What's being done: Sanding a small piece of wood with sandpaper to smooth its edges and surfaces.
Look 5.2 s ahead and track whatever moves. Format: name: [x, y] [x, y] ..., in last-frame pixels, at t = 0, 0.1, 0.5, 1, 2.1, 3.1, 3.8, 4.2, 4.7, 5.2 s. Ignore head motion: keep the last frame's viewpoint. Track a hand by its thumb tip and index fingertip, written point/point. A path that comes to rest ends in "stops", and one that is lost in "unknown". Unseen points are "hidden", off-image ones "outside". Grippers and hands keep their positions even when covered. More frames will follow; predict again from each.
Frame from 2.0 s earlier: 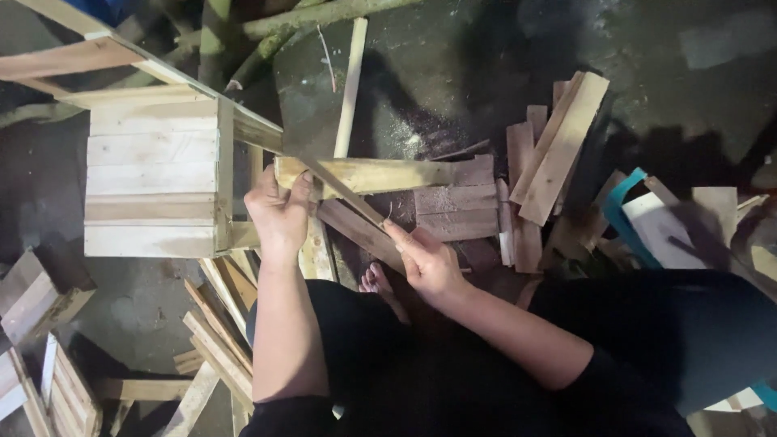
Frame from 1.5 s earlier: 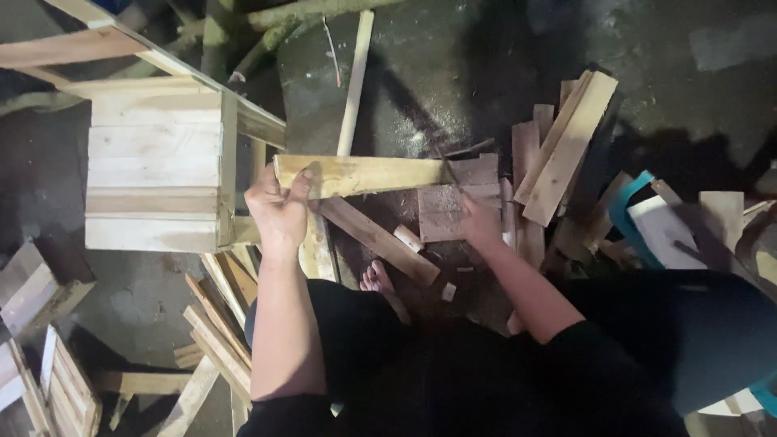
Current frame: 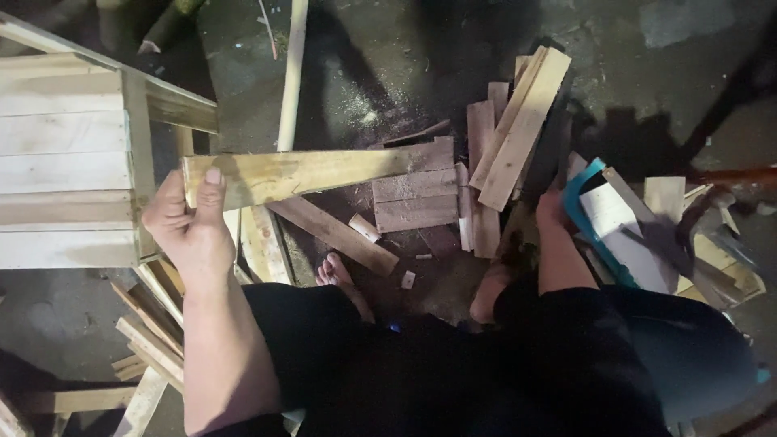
pale yellow wooden slat: [297, 172] [298, 172] [310, 169] [337, 171] [335, 174] [333, 176] [336, 173] [332, 171] [328, 170] [348, 180]
long metal file with wooden handle: [562, 164] [564, 161] [508, 157] outside outside stops
left hand: [213, 168]/[222, 182] [218, 170]/[222, 179] [225, 161]/[222, 186] [264, 157]/[265, 151] [241, 182]/[244, 164] [241, 182]/[245, 179] [241, 180]/[243, 187] [240, 177]/[244, 179] [242, 180]/[248, 171] [284, 179]/[281, 175]
right hand: [557, 186]/[565, 187] [555, 194]/[564, 194] [491, 178]/[496, 164] outside [533, 232]/[533, 226] [511, 234]/[534, 208] [534, 243]/[548, 222] [526, 273]/[542, 255] [563, 267]/[561, 250] [677, 271]/[674, 236]

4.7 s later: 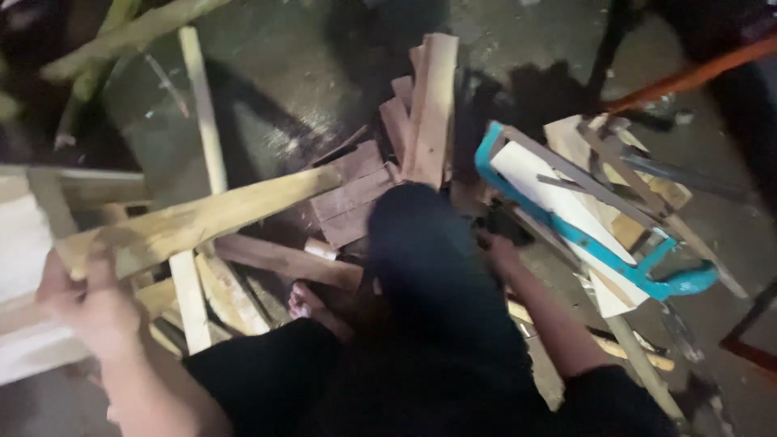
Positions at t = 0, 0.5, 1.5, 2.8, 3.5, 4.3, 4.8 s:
pale yellow wooden slat: [200, 220] [205, 228] [188, 233] [182, 271] [208, 250] [226, 227] [213, 241]
reddish-brown sandpaper piece: hidden hidden [401, 236] [301, 181] [305, 181] [192, 246] [342, 171]
left hand: [103, 256]/[104, 246] [131, 247]/[128, 243] [107, 241]/[100, 230] [138, 288]/[130, 270] [97, 277]/[80, 255] [167, 272]/[158, 257] [159, 271]/[157, 259]
right hand: [491, 240]/[488, 224] [558, 222]/[551, 190] [395, 247]/[389, 233] [297, 200]/[304, 190] [304, 200]/[299, 181] [231, 248]/[169, 231] [348, 190]/[340, 173]

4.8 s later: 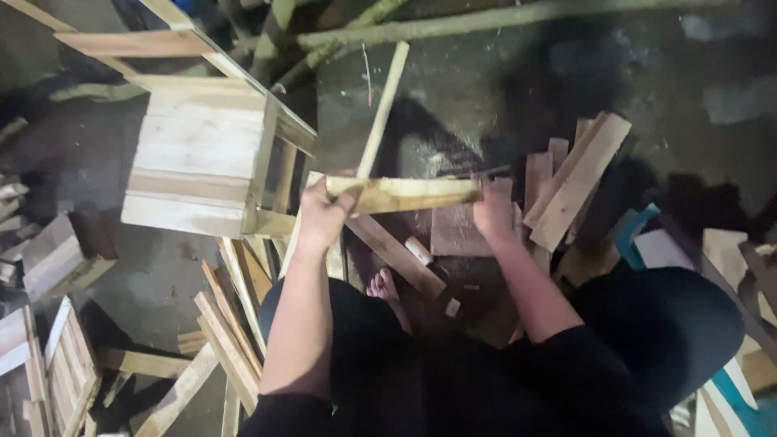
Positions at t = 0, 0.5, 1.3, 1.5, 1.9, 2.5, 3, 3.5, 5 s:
pale yellow wooden slat: [403, 193] [419, 198] [431, 177] [416, 179] [419, 184] [423, 184] [431, 189] [439, 185] [423, 174]
reddish-brown sandpaper piece: [481, 188] [412, 193] [392, 196] [434, 180] [459, 157] [413, 191] [510, 199] [401, 217] [388, 189]
left hand: [357, 198]/[359, 189] [386, 210]/[387, 193] [380, 194]/[379, 184] [375, 189]/[375, 179] [389, 193]/[386, 185] [389, 197]/[382, 193] [387, 201]/[386, 197] [390, 194]/[389, 188] [363, 153]/[379, 127]
right hand: [479, 206]/[478, 189] [429, 207]/[415, 190] [404, 200]/[390, 171] [436, 187]/[436, 165] [474, 172]/[462, 155] [429, 201]/[417, 178] [510, 204]/[511, 200] [417, 218]/[396, 188] [399, 197]/[379, 162]

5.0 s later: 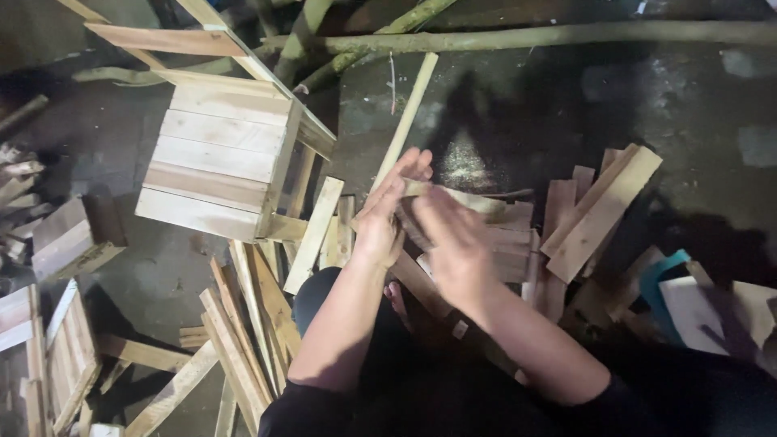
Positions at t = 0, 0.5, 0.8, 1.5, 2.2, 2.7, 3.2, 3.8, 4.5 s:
pale yellow wooden slat: [455, 204] [446, 207] [442, 210] [427, 220] [448, 219] [427, 213] [440, 211] [449, 210] [426, 211]
reddish-brown sandpaper piece: [420, 218] [432, 231] [493, 236] [423, 193] [541, 216] [420, 190] [496, 208] [524, 177] [444, 205]
left hand: [397, 178]/[414, 150] [381, 172]/[406, 167] [386, 168]/[404, 159] [418, 207]/[406, 164] [425, 210]/[428, 203] [428, 207]/[423, 209] [419, 201]/[419, 203] [435, 211]/[437, 205] [430, 216]/[423, 214]
right hand: [429, 226]/[415, 191] [433, 245]/[424, 222] [493, 259]/[495, 238] [438, 218]/[417, 186] [549, 223]/[543, 214] [437, 203]/[415, 177] [507, 229]/[498, 200] [528, 197]/[527, 189] [460, 221]/[439, 196]

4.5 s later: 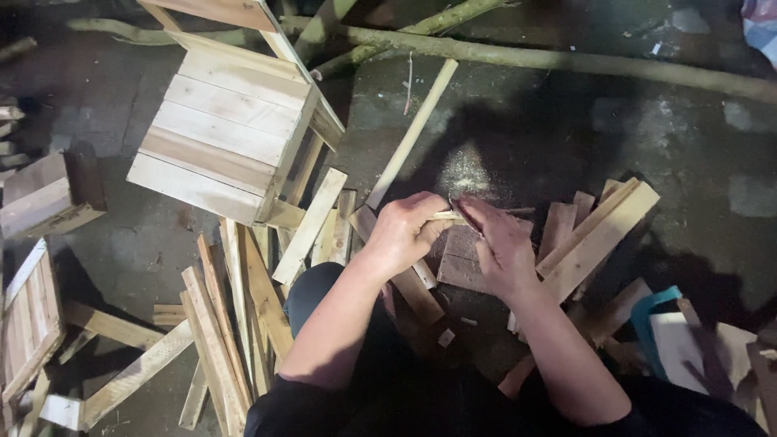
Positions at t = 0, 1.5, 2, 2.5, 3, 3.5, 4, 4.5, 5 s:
pale yellow wooden slat: [452, 217] [463, 207] [467, 212] [465, 223] [459, 224] [462, 217] [463, 217] [467, 218] [446, 202]
reddish-brown sandpaper piece: [465, 214] [544, 202] [474, 201] [534, 249] [473, 255] [540, 256] [551, 232] [411, 212] [435, 203]
left hand: [455, 222]/[449, 220] [444, 201]/[445, 190] [440, 210]/[444, 199] [430, 222]/[436, 214] [433, 226]/[437, 221] [415, 209]/[420, 202] [412, 199]/[409, 194] [401, 189]/[409, 168] [373, 172]/[393, 169]
right hand: [478, 231]/[462, 204] [542, 215]/[559, 197] [485, 218]/[470, 196] [532, 230]/[513, 214] [472, 224]/[467, 221] [555, 247]/[552, 244] [563, 225]/[559, 226] [411, 236]/[416, 206] [415, 242]/[435, 204]

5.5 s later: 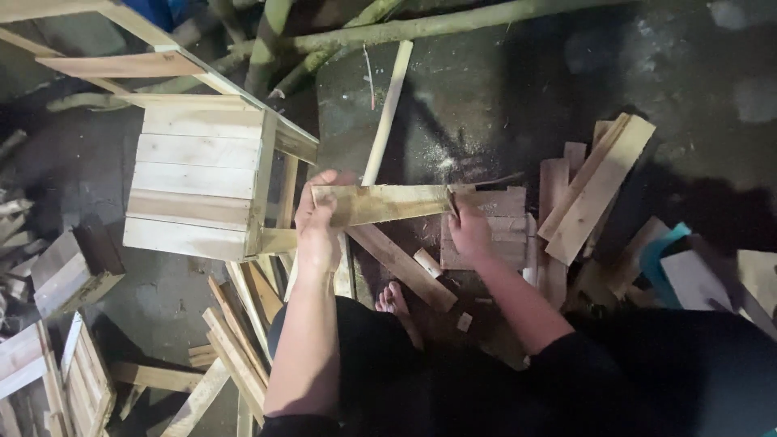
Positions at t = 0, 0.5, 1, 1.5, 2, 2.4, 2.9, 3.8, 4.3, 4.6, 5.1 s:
pale yellow wooden slat: [391, 202] [410, 216] [416, 217] [412, 211] [428, 209] [418, 201] [424, 214] [410, 213] [399, 191] [408, 196] [417, 205]
reddish-brown sandpaper piece: [453, 204] [513, 183] [484, 188] [467, 200] [507, 184] [514, 186] [361, 218] [476, 194] [378, 162] [423, 196] [461, 176]
left hand: [329, 199]/[333, 175] [356, 229]/[367, 223] [358, 223]/[350, 184] [335, 200]/[351, 164] [391, 209]/[376, 186] [346, 191]/[340, 208] [328, 199]/[349, 173] [335, 188]/[353, 181] [341, 155]/[354, 134] [340, 161]/[346, 134] [355, 171]/[364, 141]
right hand: [451, 218]/[455, 205] [504, 194]/[514, 181] [482, 205]/[486, 185] [469, 199]/[471, 193] [497, 186]/[514, 175] [517, 189]/[522, 175] [378, 248]/[363, 210] [469, 218]/[477, 188] [417, 200]/[384, 161] [431, 223]/[406, 184] [464, 204]/[461, 175]

